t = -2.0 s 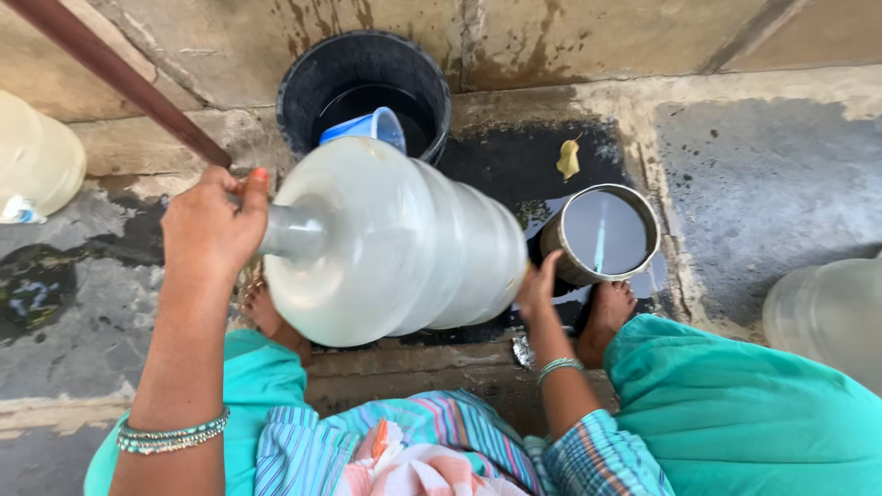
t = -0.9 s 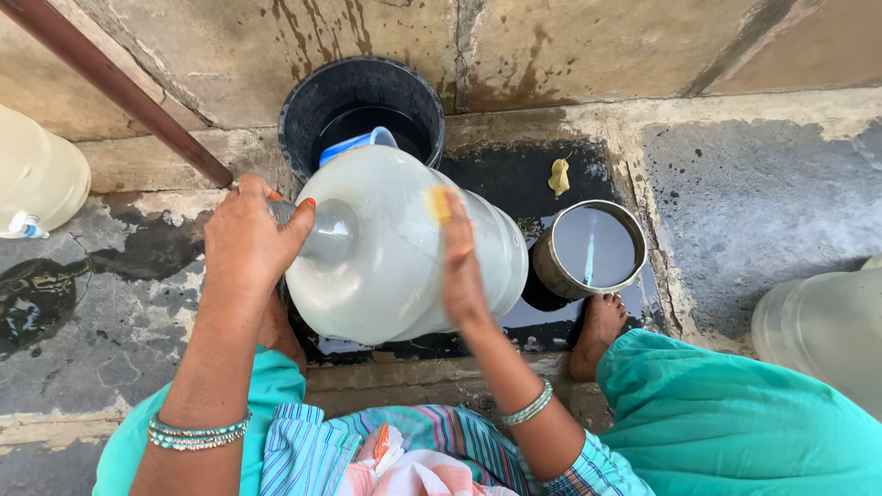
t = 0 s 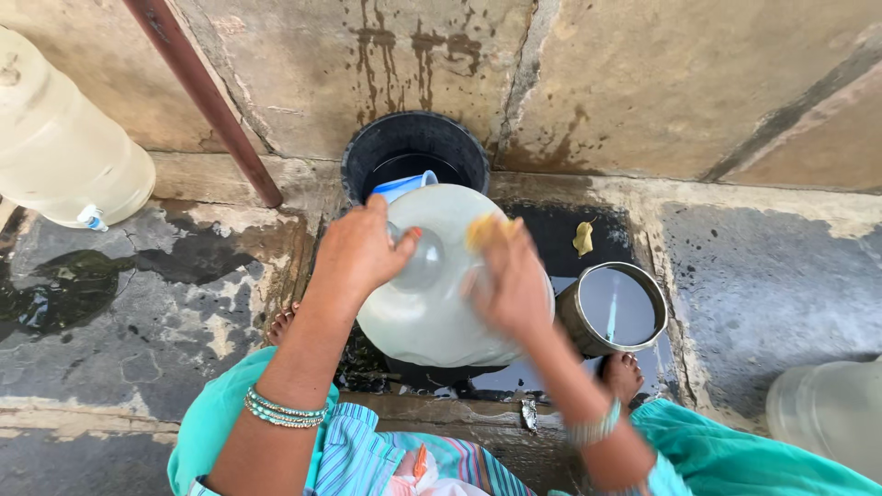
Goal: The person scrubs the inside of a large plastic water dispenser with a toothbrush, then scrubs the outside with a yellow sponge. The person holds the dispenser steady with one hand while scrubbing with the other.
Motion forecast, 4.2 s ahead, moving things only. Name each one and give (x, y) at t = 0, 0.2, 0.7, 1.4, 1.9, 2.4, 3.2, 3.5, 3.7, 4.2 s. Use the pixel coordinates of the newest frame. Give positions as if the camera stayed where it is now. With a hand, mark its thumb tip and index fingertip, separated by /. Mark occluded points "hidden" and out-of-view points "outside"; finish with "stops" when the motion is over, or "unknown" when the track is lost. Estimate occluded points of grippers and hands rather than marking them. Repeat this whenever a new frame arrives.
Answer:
large translucent plastic water jug: (448, 276) (450, 283) (441, 297) (432, 292) (432, 283) (433, 279) stops
yellow sponge: (482, 231) (478, 203) (491, 219) (518, 272) (492, 255) (446, 247) (509, 272) (614, 277) (607, 291) (469, 254)
left hand: (416, 233)/(379, 216) (430, 251)/(414, 207) (391, 217)/(383, 218) (337, 216)/(328, 214) (329, 214)/(319, 217) (326, 207)/(315, 213) (327, 202)/(317, 215) (333, 198)/(319, 208) stops
right hand: (460, 271)/(480, 220) (483, 207)/(486, 197) (503, 227)/(498, 212) (530, 268)/(527, 267) (504, 275)/(501, 257) (454, 297)/(463, 255) (502, 286)/(514, 269) (615, 279)/(616, 277) (617, 285)/(619, 286) (475, 285)/(473, 259)

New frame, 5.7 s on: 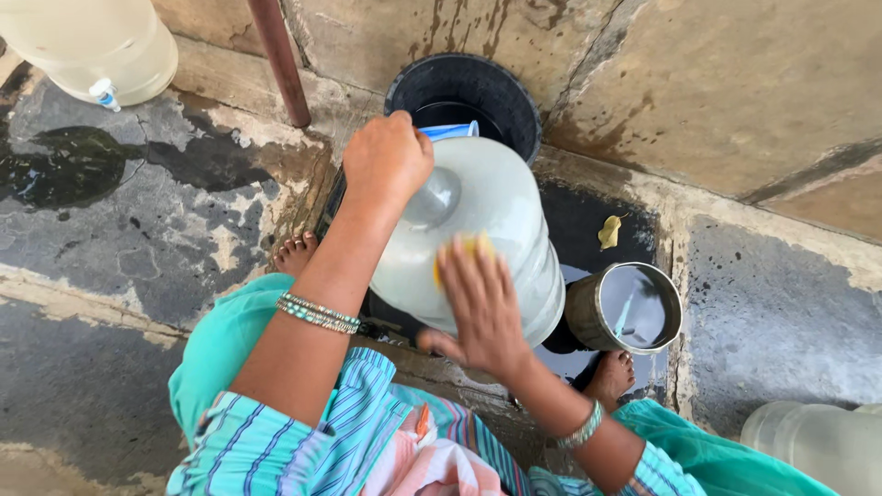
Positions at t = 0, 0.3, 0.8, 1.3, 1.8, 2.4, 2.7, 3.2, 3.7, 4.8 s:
large translucent plastic water jug: (466, 237) (466, 239) (469, 243) (473, 243) (480, 242) (478, 238) (479, 239) (498, 246) stops
yellow sponge: (462, 262) (468, 283) (505, 198) (478, 214) (497, 245) (528, 255) (569, 293) (589, 282) (564, 254) (574, 312)
left hand: (416, 133)/(403, 137) (422, 135)/(407, 136) (426, 148)/(410, 149) (433, 151)/(414, 150) (423, 146)/(409, 142) (399, 136)/(383, 145) (399, 140)/(383, 147) (434, 180)/(383, 151) (426, 180)/(361, 155) (428, 182)/(366, 171)
right hand: (426, 334)/(450, 260) (440, 344)/(468, 282) (477, 241)/(510, 180) (435, 270)/(483, 205) (463, 300)/(503, 244) (529, 295)/(542, 269) (565, 298)/(578, 287) (620, 281)/(580, 274) (551, 273)/(570, 250) (616, 310)/(558, 299)

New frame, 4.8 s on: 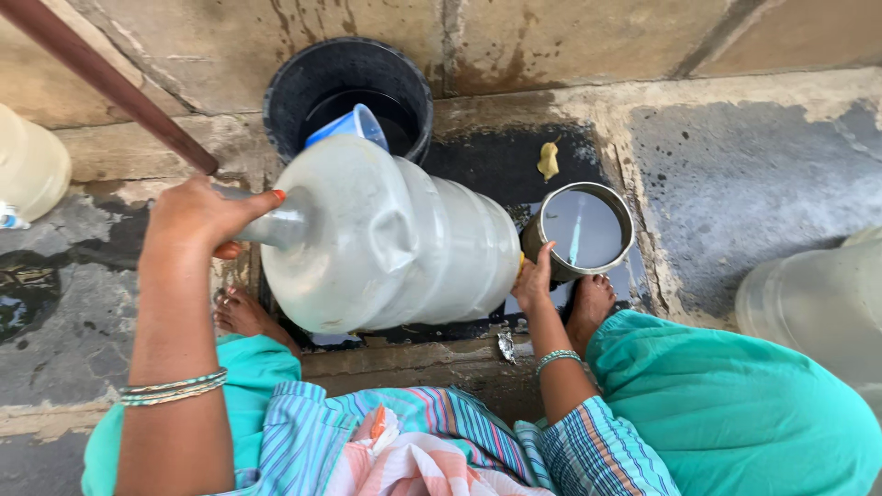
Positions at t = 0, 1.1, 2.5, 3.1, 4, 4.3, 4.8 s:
large translucent plastic water jug: (386, 237) (388, 243) (383, 244) (368, 254) (388, 233) stops
yellow sponge: (522, 259) (465, 218) (383, 228) (374, 208) (445, 236) (413, 232) (447, 228)
left hand: (276, 201)/(217, 210) (275, 211)/(220, 234) (294, 217)/(267, 200) (315, 214)/(283, 195) (276, 174)/(266, 179) (277, 177)/(265, 183) (263, 190)/(249, 195)
right hand: (558, 243)/(506, 250) (471, 229)/(477, 208) (375, 284)/(379, 216) (365, 284)/(366, 213) (404, 280)/(445, 218) (395, 298)/(415, 234) (443, 268)/(460, 223)

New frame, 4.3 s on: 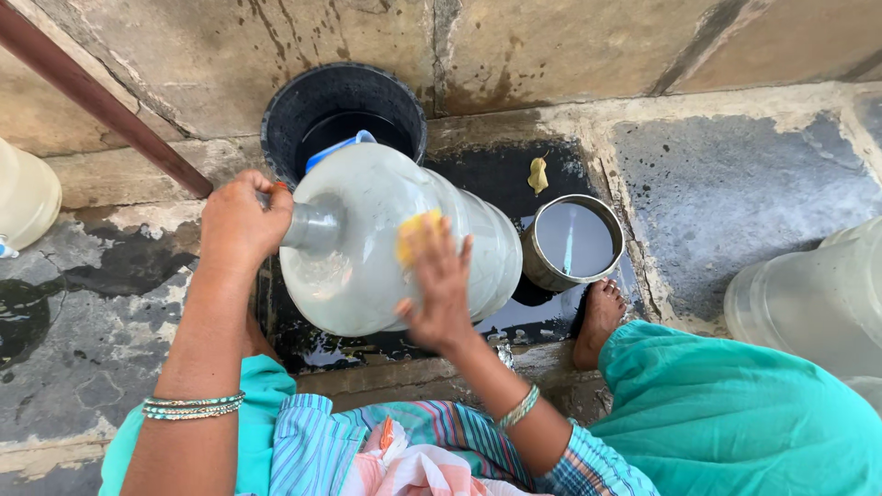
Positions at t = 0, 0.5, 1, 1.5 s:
yellow sponge: (416, 237) (447, 232) (473, 223) (495, 215)
left hand: (281, 188)/(269, 194) (268, 201)/(253, 206) (267, 210)/(250, 220) (285, 218)/(246, 210)
right hand: (401, 301)/(417, 239) (445, 271)/(460, 228) (537, 252)/(513, 265) (495, 218)/(494, 196)

